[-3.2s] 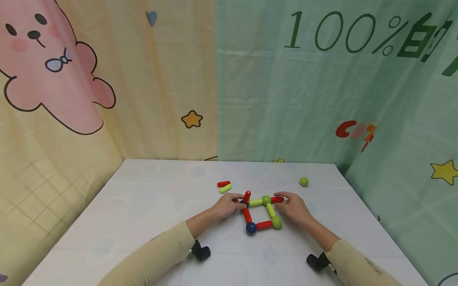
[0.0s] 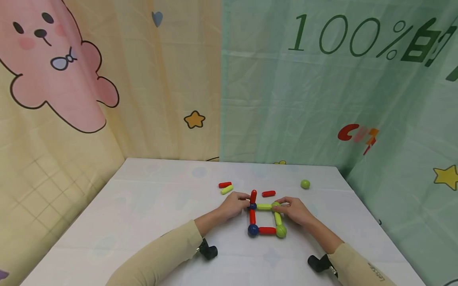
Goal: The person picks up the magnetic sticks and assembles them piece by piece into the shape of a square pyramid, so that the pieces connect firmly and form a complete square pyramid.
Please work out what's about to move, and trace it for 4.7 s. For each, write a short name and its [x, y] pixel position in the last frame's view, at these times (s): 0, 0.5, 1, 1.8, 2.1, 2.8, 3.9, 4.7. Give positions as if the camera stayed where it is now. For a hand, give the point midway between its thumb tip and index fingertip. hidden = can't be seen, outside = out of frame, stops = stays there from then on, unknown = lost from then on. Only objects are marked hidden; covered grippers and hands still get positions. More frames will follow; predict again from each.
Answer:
red magnetic stick: [268, 194] [268, 194] [268, 194] [266, 193] [258, 194] [247, 201] [243, 199] [247, 207]
left hand: [250, 202] [252, 193] [262, 194] [259, 195] [251, 196] [242, 204] [242, 203] [245, 209]

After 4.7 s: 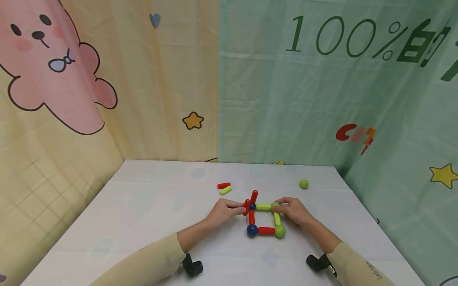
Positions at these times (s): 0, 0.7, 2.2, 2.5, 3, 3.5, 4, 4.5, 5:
square frame of magnetic sticks and balls: [265, 219] [265, 219] [260, 213] stops
red magnetic stick: [246, 207] [253, 218] [247, 197] [247, 193] stops
left hand: [244, 209] [252, 221] [242, 204] [243, 198] [244, 196] [244, 197] [237, 193] [228, 189] [227, 191]
right hand: [272, 208] [272, 208] [275, 220] [271, 224] [273, 211] [270, 201] stops

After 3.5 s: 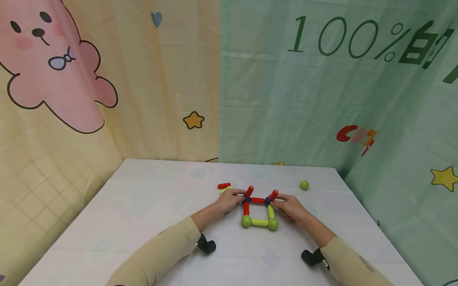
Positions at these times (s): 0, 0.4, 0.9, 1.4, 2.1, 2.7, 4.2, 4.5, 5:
lime green magnetic stick: [225, 190] [226, 190] [228, 189] [229, 189] [232, 191] [236, 196] [249, 215] [261, 213] [261, 213]
left hand: [244, 197] [237, 193] [228, 189] [227, 191] [228, 193] [233, 196] [246, 209] [247, 211] [255, 212]

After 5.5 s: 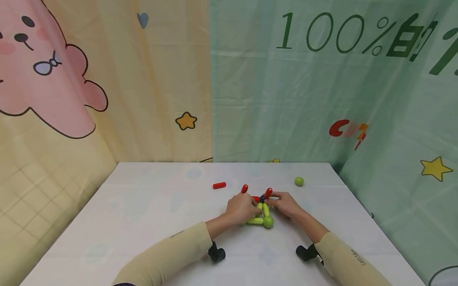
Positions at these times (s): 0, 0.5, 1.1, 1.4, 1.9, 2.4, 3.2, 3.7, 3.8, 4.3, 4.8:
lime green magnetic stick: [259, 209] [257, 209] [257, 207] [256, 206] [255, 205] [254, 205] [245, 208] [241, 210] stops
left hand: [259, 212] [256, 212] [256, 212] [254, 210] [254, 208] [252, 208] [242, 211] [239, 214] [240, 215] [237, 211] [235, 210]

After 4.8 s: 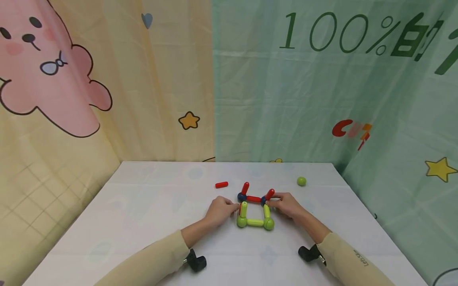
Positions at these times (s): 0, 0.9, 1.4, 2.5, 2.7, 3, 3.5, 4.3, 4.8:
red magnetic stick: [245, 188] [246, 187] [245, 186] [244, 186] [244, 186] [243, 189] [242, 190] [245, 187] [255, 186]
lime green magnetic stick: [243, 209] [243, 211] [242, 210] [240, 208] [240, 207] [242, 209] [243, 210] [239, 205] [235, 196]
left hand: [237, 210] [239, 210] [239, 208] [237, 196] [239, 194] [238, 196] [235, 198] [237, 217] [233, 202]
right hand: [266, 201] [266, 201] [265, 201] [264, 202] [263, 202] [263, 201] [263, 200] [264, 204] [264, 214]

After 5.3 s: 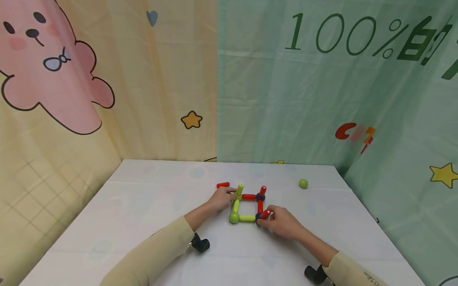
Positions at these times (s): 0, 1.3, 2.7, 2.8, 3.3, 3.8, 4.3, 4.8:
red magnetic stick: [223, 185] [223, 185] [224, 184] [223, 184] [226, 183] [228, 184] [229, 192] [235, 203]
left hand: [237, 195] [237, 195] [224, 185] [223, 185] [225, 185] [227, 186] [228, 193] [234, 204]
right hand: [260, 223] [260, 199] stops

